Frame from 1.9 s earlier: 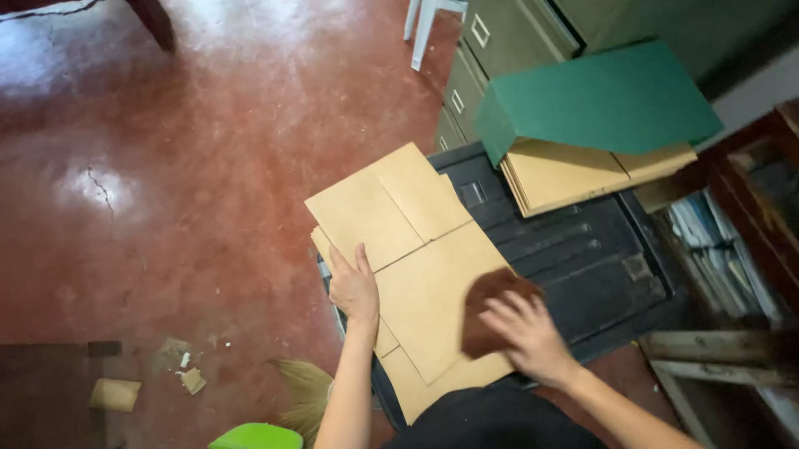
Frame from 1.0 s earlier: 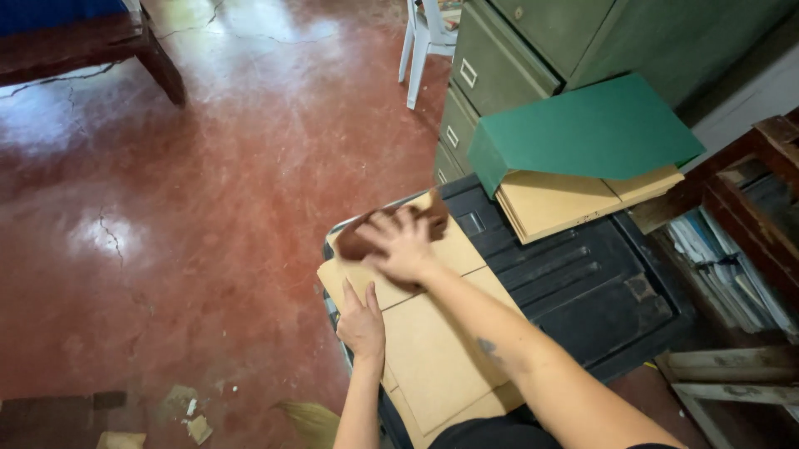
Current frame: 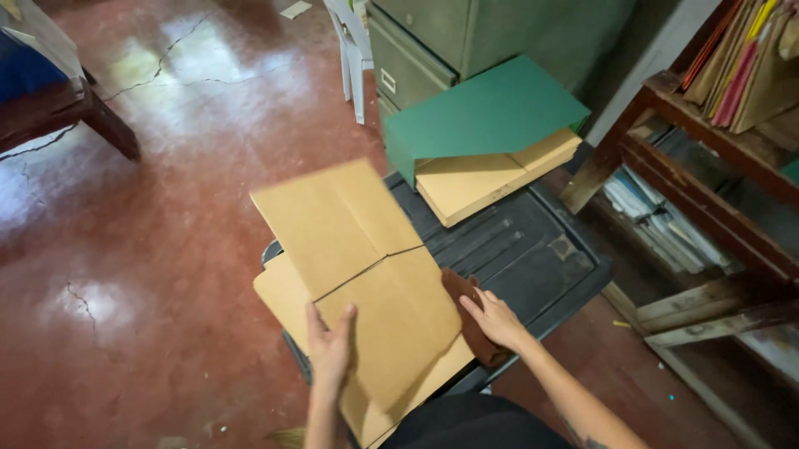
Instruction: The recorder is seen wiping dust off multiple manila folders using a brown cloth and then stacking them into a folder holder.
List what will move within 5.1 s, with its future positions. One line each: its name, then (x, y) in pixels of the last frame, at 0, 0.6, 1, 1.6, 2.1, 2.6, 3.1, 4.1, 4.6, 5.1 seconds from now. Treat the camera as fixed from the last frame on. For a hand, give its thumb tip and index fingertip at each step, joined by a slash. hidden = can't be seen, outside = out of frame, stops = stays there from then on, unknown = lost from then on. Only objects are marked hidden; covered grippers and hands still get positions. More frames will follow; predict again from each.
brown cloth: (474, 318) (467, 335) (467, 335) (467, 335) (467, 335) (481, 280) (384, 329) (374, 240) (443, 333) (487, 253)
manila folder with cord: (360, 277) (555, 207) (549, 222) (497, 183) (498, 179) stops
manila folder with cord: (290, 299) (290, 299) (290, 299) (290, 299) (290, 299) (290, 299) (290, 299) (290, 299) (290, 299) (416, 257)
left hand: (352, 306)/(308, 308) (438, 253)/(409, 224) (486, 273)/(474, 261) (464, 202)/(445, 181) (477, 213)/(473, 187) (334, 301)/(298, 297) (321, 297)/(284, 295) (310, 305)/(286, 298) (311, 305)/(292, 305) (378, 282)/(360, 291)
right hand: (462, 298)/(473, 287) (596, 252)/(599, 229) (573, 251)/(581, 246) (507, 180)/(540, 183) (479, 318)/(466, 270) (500, 265)/(498, 251) (383, 377)/(353, 346) (359, 262)/(343, 237) (451, 377)/(428, 350) (466, 272)/(478, 226)

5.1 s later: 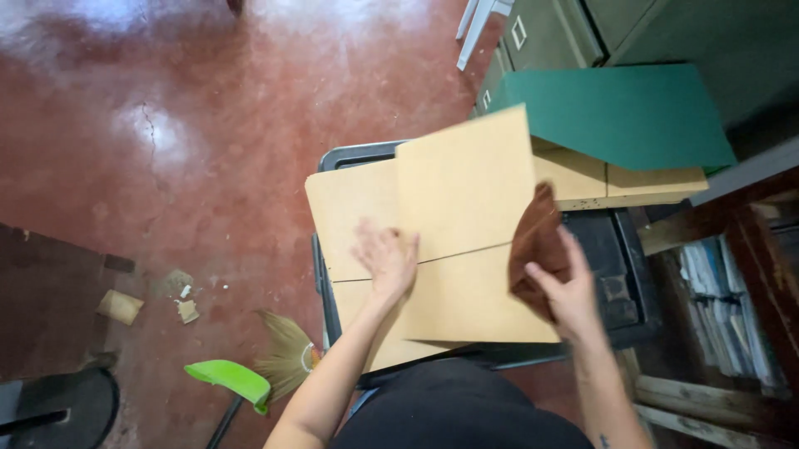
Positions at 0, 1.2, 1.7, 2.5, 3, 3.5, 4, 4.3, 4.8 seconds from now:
brown cloth: (539, 256) (396, 296) (504, 304) (399, 204) (386, 188) (440, 198) (444, 244) (397, 270) (437, 262)
manila folder with cord: (472, 231) (417, 247) (397, 259) (396, 259) (398, 255) (393, 253) (374, 226) (389, 221) (384, 220)
left hand: (417, 236)/(395, 236) (366, 231)/(353, 232) (343, 226)/(327, 222) (335, 225)/(322, 217) (332, 226)/(324, 218) (334, 228)/(328, 221) (333, 216)/(317, 216) (345, 215)/(321, 215) (343, 211)/(318, 212)
right hand: (514, 267)/(548, 225) (384, 334)/(369, 290) (517, 268)/(508, 269) (363, 250)/(344, 214) (342, 224)/(334, 182) (431, 204)/(442, 173) (431, 253)/(431, 208) (371, 307)/(364, 260) (427, 284)/(428, 247)

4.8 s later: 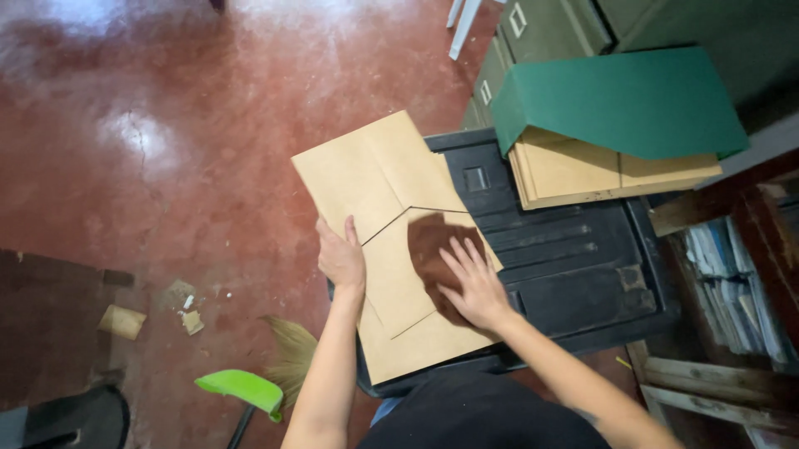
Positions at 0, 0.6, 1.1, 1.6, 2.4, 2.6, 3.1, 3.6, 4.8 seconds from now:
brown cloth: (447, 264) (517, 301) (517, 301) (517, 301) (517, 301) (517, 301) (525, 290) (480, 237) (461, 227)
manila folder with cord: (393, 224) (415, 202) (681, 206) (621, 216) (623, 177) (598, 168) (592, 167) stops
left hand: (350, 218)/(324, 220) (351, 216)/(333, 212) (525, 218)/(501, 177) (527, 255)/(524, 245) (576, 212)/(546, 170) (569, 206)/(569, 168) (491, 200)/(473, 170) (357, 244)/(329, 232) (354, 242)/(340, 249)
right hand: (439, 288)/(438, 250) (529, 275)/(552, 235) (669, 276)/(682, 257) (622, 259)/(629, 254) (621, 205)/(629, 216) (590, 170)/(620, 189) (512, 315)/(516, 275) (486, 246)/(486, 219) (458, 238)/(469, 205)

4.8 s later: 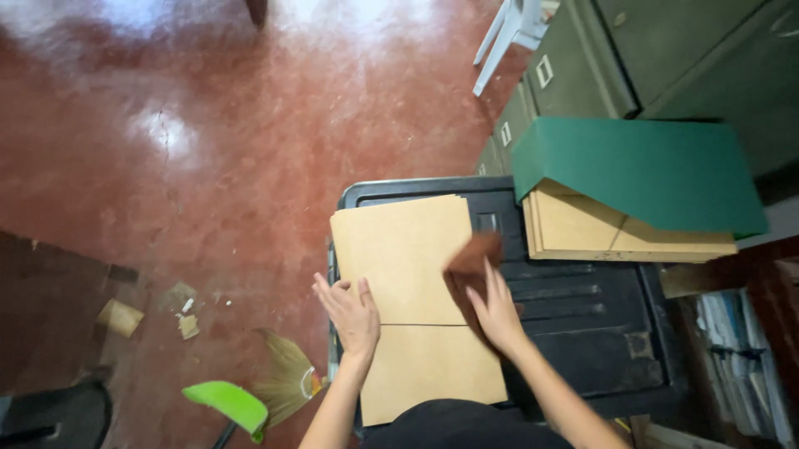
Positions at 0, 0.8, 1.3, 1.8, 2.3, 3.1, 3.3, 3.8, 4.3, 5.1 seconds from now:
brown cloth: (474, 281) (409, 292) (444, 327) (402, 347) (472, 279) (463, 288) (479, 338) (485, 363) stops
manila folder with cord: (415, 306) (449, 261) (406, 285) (408, 282) (405, 285) (403, 283) (403, 279) (578, 280) (689, 314) (625, 237)
left hand: (363, 282)/(348, 287) (379, 249)/(415, 245) (356, 250)/(342, 246) (361, 253)/(341, 255) (358, 253)/(340, 255) (353, 244)/(335, 248) (353, 243)/(335, 245) (470, 281)/(448, 265) (554, 326)/(550, 304) (586, 281)/(583, 241)
right hand: (469, 290)/(485, 257) (430, 350)/(418, 302) (457, 386)/(442, 340) (383, 392)/(361, 359) (450, 273)/(459, 240) (448, 289)/(451, 255) (472, 364)/(476, 324) (591, 335)/(606, 335) (648, 376)/(657, 379) (624, 247)/(623, 259)

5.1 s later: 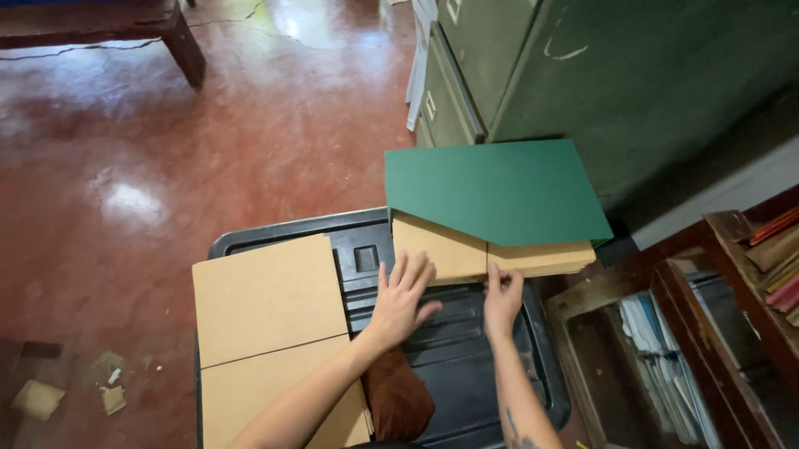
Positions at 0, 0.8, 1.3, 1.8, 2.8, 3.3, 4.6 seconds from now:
brown cloth: (398, 393) (421, 359) (322, 325) (334, 259) (327, 344) (333, 402) (406, 323)
manila folder with cord: (275, 347) (275, 347) (275, 347) (275, 347) (294, 346) (294, 354) (259, 326)
left hand: (442, 306)/(434, 266) (247, 313)/(216, 300) (257, 312)/(229, 312) (243, 306)/(225, 309) (259, 300)/(235, 309) (266, 301)/(246, 295) (230, 348)/(237, 321)
right hand: (494, 264)/(499, 275) (418, 336)/(422, 336) (305, 291)/(308, 263) (279, 262)/(273, 235) (297, 363)/(283, 337) outside/(266, 426) (399, 332)/(362, 292)

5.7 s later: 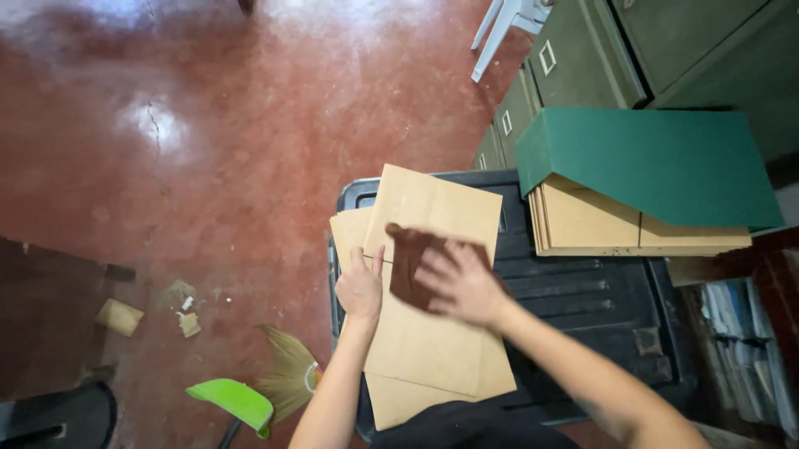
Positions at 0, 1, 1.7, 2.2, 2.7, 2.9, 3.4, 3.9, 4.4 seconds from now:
brown cloth: (431, 268) (494, 326) (516, 364) (516, 364) (516, 364) (516, 364) (521, 332) (586, 282) (441, 296)
manila folder with cord: (431, 281) (422, 285) (559, 283) (658, 301) (647, 243) (634, 239) (629, 222) stops
left hand: (384, 248)/(363, 254) (370, 243)/(356, 260) (517, 359)/(495, 325) (537, 304)/(535, 299) (570, 274)/(539, 232) (562, 257)/(538, 221) (392, 280)/(362, 264) (373, 275)/(376, 271) (395, 268)/(362, 234)
right hand: (429, 300)/(417, 269) (503, 363)/(499, 334) (612, 362)/(627, 342) (669, 364)/(685, 354) (677, 247)/(704, 264) (673, 246)/(714, 260) (529, 358)/(533, 326) (626, 275)/(630, 241) (453, 321)/(469, 264)

